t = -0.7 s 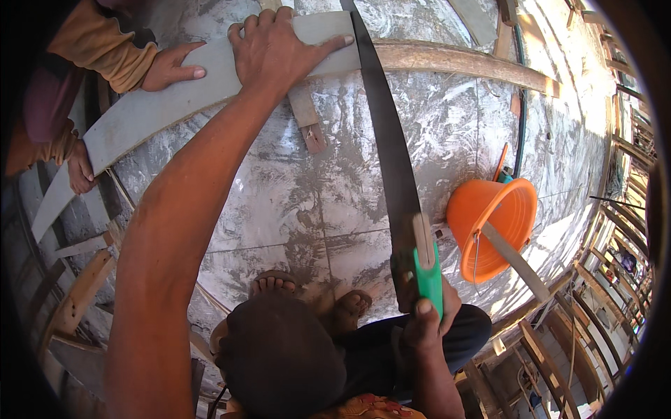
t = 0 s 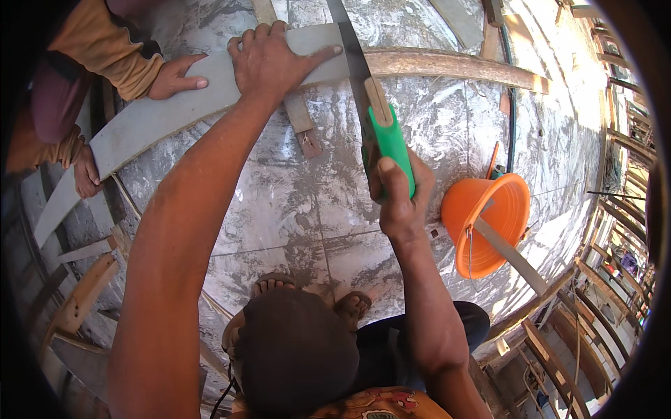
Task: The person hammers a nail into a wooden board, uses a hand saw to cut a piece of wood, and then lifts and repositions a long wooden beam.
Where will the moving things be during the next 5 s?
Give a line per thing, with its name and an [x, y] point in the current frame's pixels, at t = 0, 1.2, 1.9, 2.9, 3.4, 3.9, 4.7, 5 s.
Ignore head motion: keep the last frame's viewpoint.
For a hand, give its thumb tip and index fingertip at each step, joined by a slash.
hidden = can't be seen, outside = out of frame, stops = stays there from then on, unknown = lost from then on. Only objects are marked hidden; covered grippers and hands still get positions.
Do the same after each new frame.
hand saw with green handle: [366, 88] [391, 187] [364, 85] [366, 127] [374, 155] [376, 172] [367, 62] [388, 197]
right hand: [382, 160]/[380, 175] [413, 279]/[397, 252] [379, 156]/[375, 171] [387, 210]/[376, 208] [392, 247]/[381, 235] [394, 271]/[382, 258] [382, 123]/[377, 140] [403, 286]/[391, 268]

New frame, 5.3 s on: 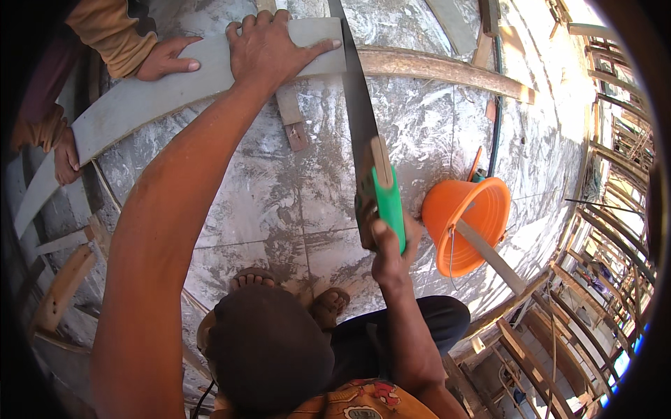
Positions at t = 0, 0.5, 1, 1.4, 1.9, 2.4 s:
hand saw with green handle: [368, 136] [371, 157] [372, 176] [367, 111] [368, 161] [373, 180]
right hand: [378, 220]/[367, 212] [378, 249]/[369, 236] [381, 274]/[372, 252] [371, 187]/[365, 187] [371, 252]/[366, 239] [375, 270]/[371, 264]

